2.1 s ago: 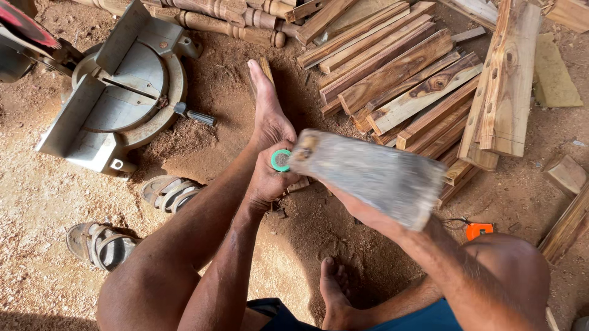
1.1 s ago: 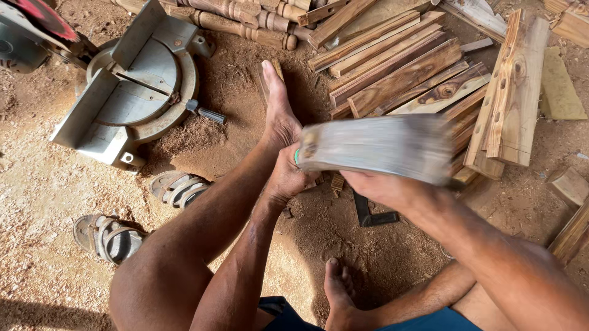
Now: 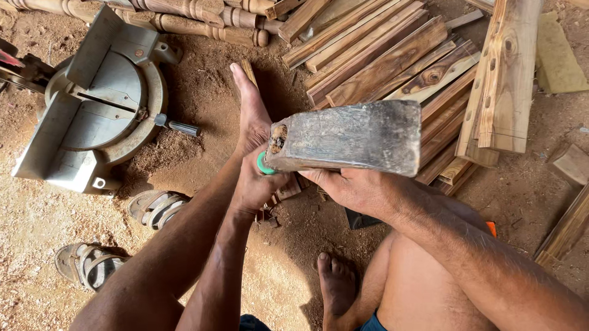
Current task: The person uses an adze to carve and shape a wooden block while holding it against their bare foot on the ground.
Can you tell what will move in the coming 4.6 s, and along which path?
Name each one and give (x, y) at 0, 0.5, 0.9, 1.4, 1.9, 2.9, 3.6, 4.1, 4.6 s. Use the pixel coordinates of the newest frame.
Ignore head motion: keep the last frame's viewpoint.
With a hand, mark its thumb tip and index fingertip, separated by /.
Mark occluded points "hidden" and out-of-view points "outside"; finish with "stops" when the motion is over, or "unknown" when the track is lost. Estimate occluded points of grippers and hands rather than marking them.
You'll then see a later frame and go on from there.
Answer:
steel adze with dark handle: (348, 139) (372, 146) (353, 145) (304, 154) (319, 149) (367, 109) (336, 146) (312, 152) (293, 158)
green-handled chisel: (266, 164) (291, 187) (273, 165) (275, 167) (278, 169) (257, 164) (269, 161) hidden hidden
left hand: (287, 174)/(288, 156) (305, 194)/(303, 182) (298, 173)/(293, 157) (304, 169)/(299, 153) (297, 175)/(298, 153) (275, 175)/(274, 162) (300, 165)/(292, 150) (303, 165)/(293, 150) (304, 165)/(298, 150)
right hand: (301, 173)/(297, 156) (310, 173)/(310, 152) (318, 172)/(323, 160) (319, 166)/(313, 157) (313, 161)/(312, 155) (331, 157)/(335, 140) (299, 166)/(298, 155) (309, 169)/(310, 162) (323, 165)/(317, 156)

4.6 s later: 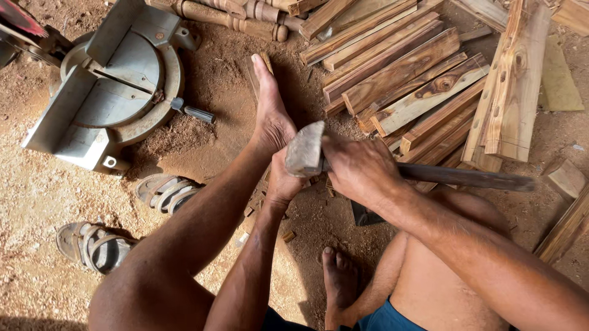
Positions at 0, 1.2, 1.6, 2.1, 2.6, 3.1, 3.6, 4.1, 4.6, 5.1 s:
steel adze with dark handle: (311, 152) (356, 136) (351, 138) (336, 147) (308, 162) (342, 148) (323, 160) (340, 155) (318, 159) (314, 161)
left hand: (318, 161)/(312, 146) (301, 166)/(298, 153) (309, 163)/(300, 150) (315, 156)/(306, 147) (311, 164)/(308, 151) (313, 162)/(304, 152) (313, 161)/(307, 151) (319, 172)/(312, 152) (317, 167)/(308, 153) (313, 166)/(309, 154)
right hand: (341, 161)/(335, 152) (336, 160)/(340, 144) (336, 162)/(338, 144) (330, 165)/(334, 154) (335, 166)/(336, 157) (334, 165)/(342, 154) (325, 167)/(321, 154) (334, 170)/(334, 149) (325, 169)/(331, 160) (335, 170)/(336, 164)

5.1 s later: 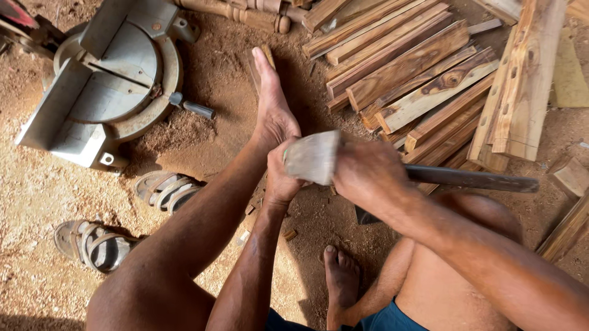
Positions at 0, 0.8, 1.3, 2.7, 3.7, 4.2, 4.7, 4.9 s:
steel adze with dark handle: (316, 158) (346, 165) (338, 155) (386, 133) (417, 115) (403, 117) (319, 127) (322, 130)
green-handled chisel: (284, 156) (289, 159) (277, 156) (271, 142) (265, 136) (276, 140) (278, 146) (283, 146)
left hand: (314, 162)/(310, 150) (319, 167)/(311, 154) (294, 160)/(291, 151) (289, 158)/(287, 144) (287, 150)/(246, 54) (295, 153)/(291, 142) (314, 151)/(306, 131) (314, 151)/(305, 134)
right hand: (337, 167)/(338, 161) (333, 171)/(338, 149) (343, 162)/(340, 154) (350, 162)/(359, 147) (346, 150)/(349, 131) (339, 156)/(346, 135) (332, 155)/(342, 150) (336, 154)/(345, 152)

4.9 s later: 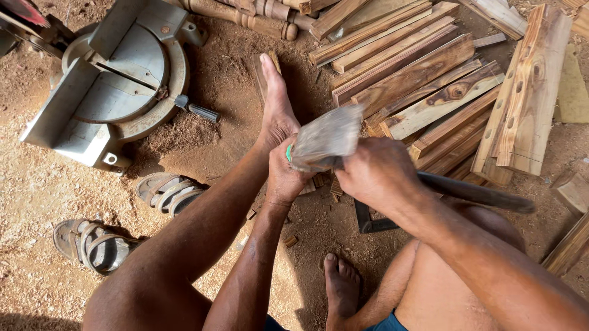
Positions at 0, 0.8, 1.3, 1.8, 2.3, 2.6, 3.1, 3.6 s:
steel adze with dark handle: (329, 140) (342, 146) (358, 145) (408, 190) (503, 239) (527, 233) (521, 150) (499, 151)
green-handled chisel: (290, 154) (295, 155) (293, 156) (284, 172) (482, 172) (481, 139) (514, 117) (474, 120)
long notched wooden block: (290, 122) (290, 122) (290, 122) (290, 122) (290, 122) (290, 122) (273, 108) (274, 119)
left hand: (321, 160)/(313, 142) (318, 158)/(310, 151) (312, 169)/(309, 155) (304, 180)/(301, 168) (567, 204)/(511, 150) (467, 183)/(450, 102) (279, 108)/(261, 105) (271, 115)/(270, 113)
right hand: (344, 164)/(353, 162) (350, 171)/(358, 159) (349, 169)/(358, 156) (380, 171)/(382, 157) (415, 193)/(428, 161) (445, 183)/(460, 151) (496, 127)/(523, 105) (460, 129)/(480, 112)

